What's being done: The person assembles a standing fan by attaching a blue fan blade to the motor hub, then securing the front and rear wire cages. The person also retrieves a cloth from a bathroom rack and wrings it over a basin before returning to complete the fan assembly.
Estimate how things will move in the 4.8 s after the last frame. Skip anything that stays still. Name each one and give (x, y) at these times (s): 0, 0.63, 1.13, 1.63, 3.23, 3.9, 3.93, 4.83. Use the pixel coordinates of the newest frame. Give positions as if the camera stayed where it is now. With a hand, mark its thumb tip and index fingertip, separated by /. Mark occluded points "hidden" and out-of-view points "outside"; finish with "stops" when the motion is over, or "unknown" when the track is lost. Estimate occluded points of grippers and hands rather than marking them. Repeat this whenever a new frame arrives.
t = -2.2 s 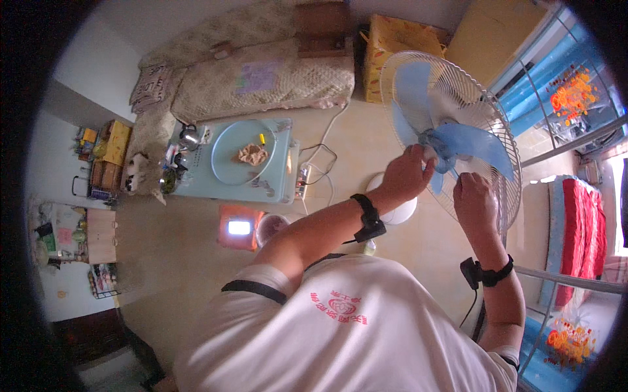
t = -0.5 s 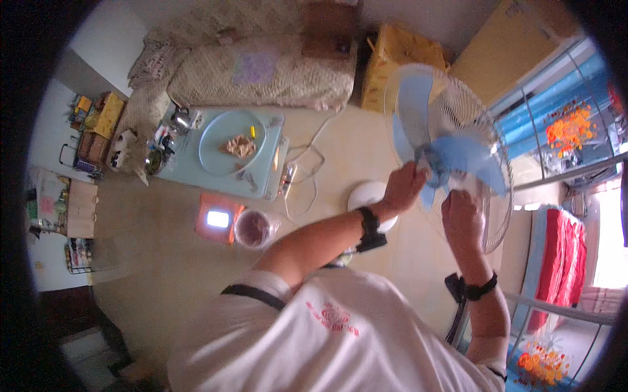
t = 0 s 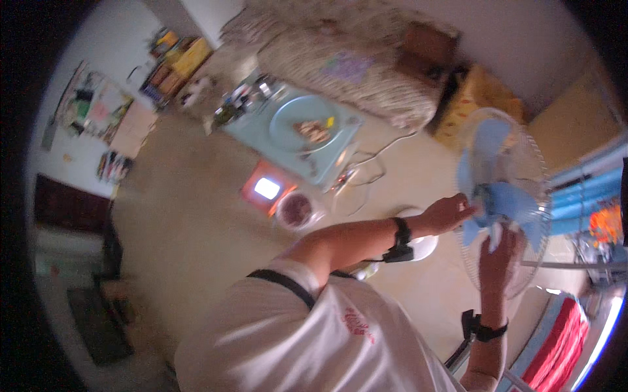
left hand: (462, 221)/(467, 210) (262, 258)/(258, 253) (177, 298)/(179, 300) (216, 341)/(218, 342) (105, 275)/(106, 276) (97, 268)/(98, 269) (96, 268)/(97, 268) (91, 285)/(92, 287)
right hand: (492, 239)/(504, 224) (346, 251)/(346, 236) (177, 226)/(176, 218) (124, 228)/(121, 224) (106, 218)/(106, 215) (91, 221)/(92, 220) (90, 222)/(91, 221) (82, 267)/(83, 267)

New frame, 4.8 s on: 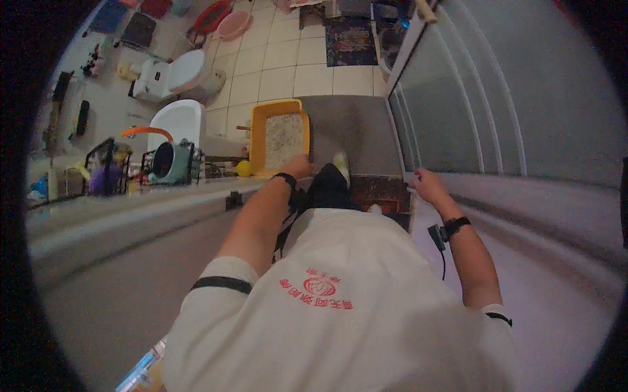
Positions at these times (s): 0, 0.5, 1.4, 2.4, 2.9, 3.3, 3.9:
left hand: (311, 166)/(308, 163) (309, 67)/(305, 70) outside outside outside outside unknown
right hand: (415, 181)/(418, 175) (378, 73)/(384, 70) outside outside outside outside outside

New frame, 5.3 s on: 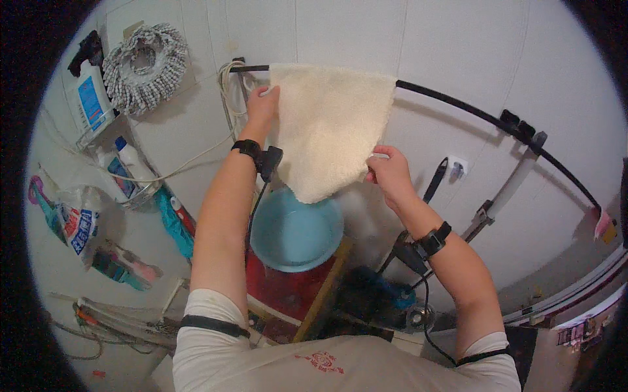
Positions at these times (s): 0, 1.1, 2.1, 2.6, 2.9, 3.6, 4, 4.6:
cream towel: (329, 127) (323, 116) (339, 99) (330, 107) (332, 100) (329, 98) (332, 104) (331, 106)
left hand: (279, 88)/(273, 88) (340, 142)/(336, 136) (319, 101)/(316, 115) (326, 113)/(339, 119) (329, 111)/(332, 116) (313, 105)/(322, 110) (341, 124)/(346, 119) (316, 125)/(322, 117)
right hand: (369, 160)/(373, 152) (334, 134)/(323, 134) (351, 111)/(315, 110) (362, 92)/(306, 105) (349, 89)/(313, 95) (358, 98)/(319, 102) (369, 98)/(333, 92) (481, 181)/(366, 150)

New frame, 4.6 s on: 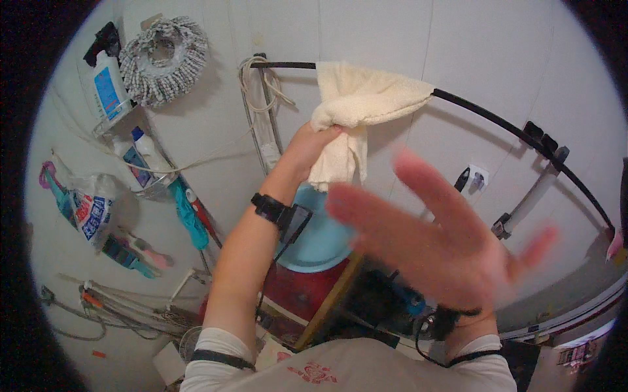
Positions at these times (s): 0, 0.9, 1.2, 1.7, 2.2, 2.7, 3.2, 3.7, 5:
cream towel: (355, 110) (362, 121) (359, 124) (357, 113) (362, 112) (356, 111) (350, 108) (363, 98) (358, 108)
left hand: (339, 128)/(345, 120) (337, 161)/(341, 149) (274, 141)/(305, 117) (375, 151)/(358, 128) (365, 155)/(349, 127) (361, 160)/(360, 143) (367, 144)/(346, 123) (350, 131)/(350, 130) (337, 138)/(324, 125)
right hand: (504, 206)/(391, 166) (377, 153)/(355, 148) (350, 155)/(331, 146) (359, 137)/(348, 136) (360, 128)/(350, 126) (346, 125)/(339, 129) (353, 122)/(335, 124) (343, 118)/(348, 119) (414, 173)/(362, 172)

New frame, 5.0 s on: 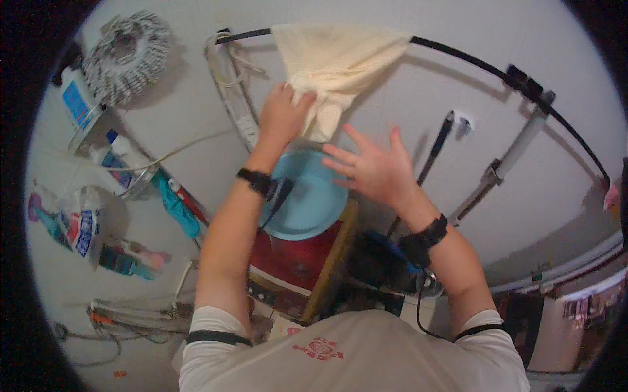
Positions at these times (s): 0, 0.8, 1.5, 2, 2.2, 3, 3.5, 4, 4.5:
cream towel: (332, 69) hidden hidden (333, 116) (333, 116) (333, 116) (333, 116) hidden hidden
white wire fan grille: (218, 342) (218, 342) (218, 342) (218, 342) (218, 342) (229, 345) (224, 352) (218, 382) (231, 389)
left hand: (313, 99)/(299, 88) (439, 325)/(457, 316) outside outside outside outside outside outside outside
right hand: (397, 123)/(343, 129) (440, 374)/(444, 367) outside (328, 372)/(324, 367) (320, 364)/(317, 360) (260, 342)/(263, 342) (242, 339)/(245, 335) (189, 380)/(187, 374) outside

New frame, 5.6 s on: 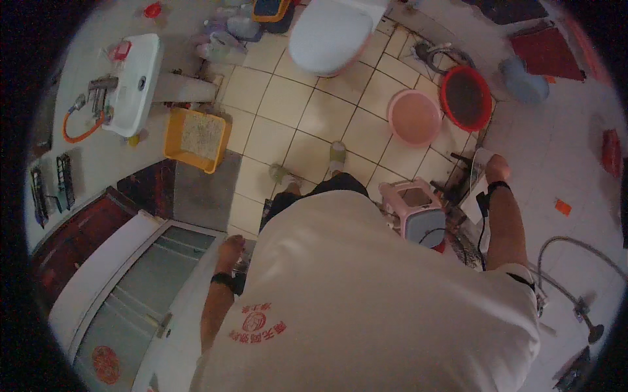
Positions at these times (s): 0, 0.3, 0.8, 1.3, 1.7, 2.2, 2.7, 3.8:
white wire fan grille: (474, 181) (444, 134) (392, 129) (296, 123) (228, 94) hidden hidden (103, 183)
left hand: (240, 239)/(239, 234) (234, 232)/(235, 229) (189, 248)/(189, 244) (147, 236)/(146, 230) (77, 210)/(78, 205) unknown
right hand: (488, 163)/(494, 161) (474, 165)/(480, 162) (395, 105)/(401, 100) (303, 115)/(308, 107) (232, 132)/(237, 121) (192, 176)/(201, 171) (153, 200)/(159, 199) (108, 195)/(110, 197)

